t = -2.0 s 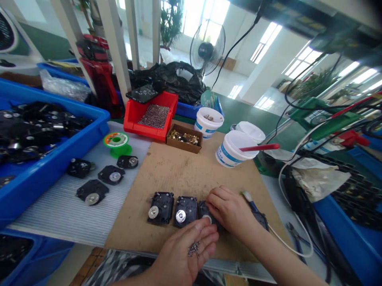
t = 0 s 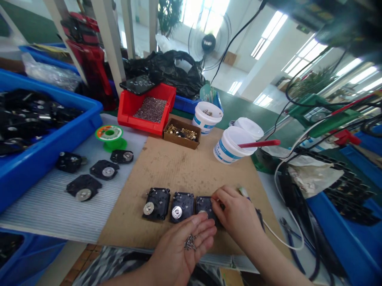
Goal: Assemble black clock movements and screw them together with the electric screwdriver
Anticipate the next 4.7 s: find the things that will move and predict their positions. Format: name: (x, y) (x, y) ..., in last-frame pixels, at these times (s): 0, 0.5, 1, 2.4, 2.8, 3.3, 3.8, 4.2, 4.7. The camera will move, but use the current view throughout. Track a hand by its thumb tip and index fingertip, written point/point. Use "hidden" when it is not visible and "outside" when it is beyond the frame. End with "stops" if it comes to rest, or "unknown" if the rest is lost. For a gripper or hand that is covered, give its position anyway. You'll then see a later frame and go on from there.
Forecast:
handful of small screws: (190, 242) (190, 241) (193, 247) (217, 239) (217, 238) (224, 254) (218, 240) stops
left hand: (195, 219)/(206, 216) (191, 213)/(206, 216) (196, 218)/(213, 219) (219, 215)/(229, 218) (219, 213)/(233, 217) (225, 223)/(239, 224) (219, 216)/(230, 217) (220, 215)/(232, 218) (220, 213)/(237, 216)
right hand: (215, 200)/(213, 205) (213, 201)/(210, 207) (210, 249)/(199, 248) (226, 207)/(226, 212) (236, 213)/(229, 208) (237, 242)/(230, 244) (241, 203)/(236, 206) (238, 204)/(232, 212) (243, 232)/(233, 225)

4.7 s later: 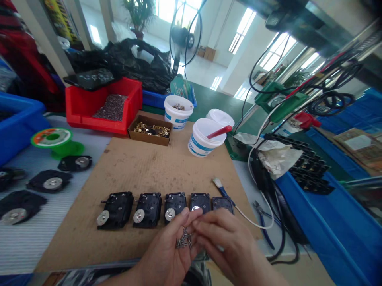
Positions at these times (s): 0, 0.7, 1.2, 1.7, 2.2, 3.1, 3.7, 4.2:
handful of small screws: (184, 239) (208, 244) (211, 240) (210, 236) (223, 254) (217, 242) (214, 241) (189, 268)
left hand: (185, 211)/(204, 211) (218, 222)/(223, 215) (212, 216)/(222, 215) (210, 208)/(224, 214) (225, 222)/(237, 223) (221, 216)/(227, 216) (214, 211)/(228, 217) (205, 235)/(214, 239)
right hand: (204, 227)/(195, 221) (227, 200)/(223, 201) (220, 205)/(221, 209) (220, 199)/(221, 206) (226, 240)/(223, 251) (233, 198)/(229, 201) (235, 202)/(229, 201) (202, 266)/(194, 269)

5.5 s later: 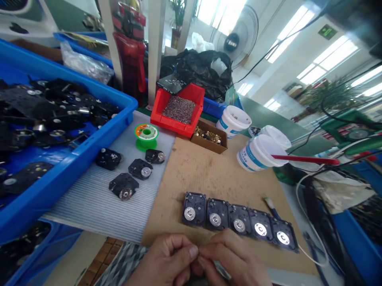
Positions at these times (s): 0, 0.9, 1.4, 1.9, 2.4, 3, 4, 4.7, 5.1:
left hand: (197, 242)/(193, 267) (174, 202)/(177, 208) (189, 229)/(188, 251) unknown

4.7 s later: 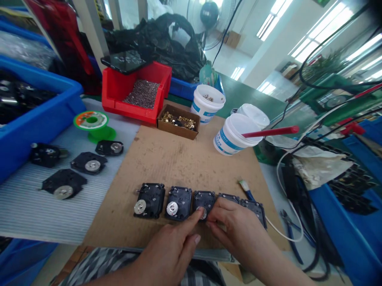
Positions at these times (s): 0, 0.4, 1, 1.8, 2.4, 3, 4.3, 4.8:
left hand: (202, 234)/(203, 211) (204, 230)/(204, 212) (200, 226)/(229, 254) (238, 237)/(233, 214) (230, 234)/(227, 212) (226, 234)/(228, 213) unknown
right hand: (214, 221)/(211, 229) (214, 219)/(212, 225) (219, 276)/(210, 281) (243, 224)/(240, 230) (237, 221)/(238, 229) (235, 219)/(235, 226) unknown

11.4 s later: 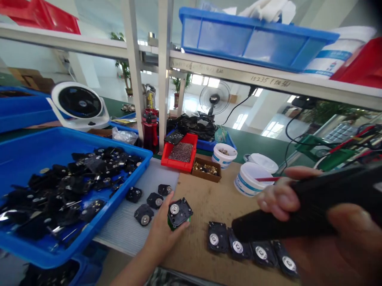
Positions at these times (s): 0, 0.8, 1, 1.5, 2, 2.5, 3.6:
black clock movement: (180, 212) (187, 223) (187, 224) (185, 228) (183, 227) (188, 216) (189, 215)
green solder spool: (188, 219) (176, 233) (176, 233) (176, 233) (175, 233) (185, 231) hidden
black electric screwdriver: (316, 207) (183, 173) (183, 173) (186, 174) (182, 178) (225, 163) (216, 162)
left hand: (182, 220)/(173, 194) (192, 228)/(186, 209) (192, 228)/(186, 209) (193, 227)/(187, 213) (190, 224)/(185, 210) (191, 223)/(192, 215) (192, 221)/(191, 215)
right hand: (321, 194)/(284, 173) (160, 179)/(168, 174) (163, 180)/(168, 175) (153, 198)/(163, 198) (156, 198)/(164, 187) (208, 162)/(208, 159) (194, 170)/(196, 170)

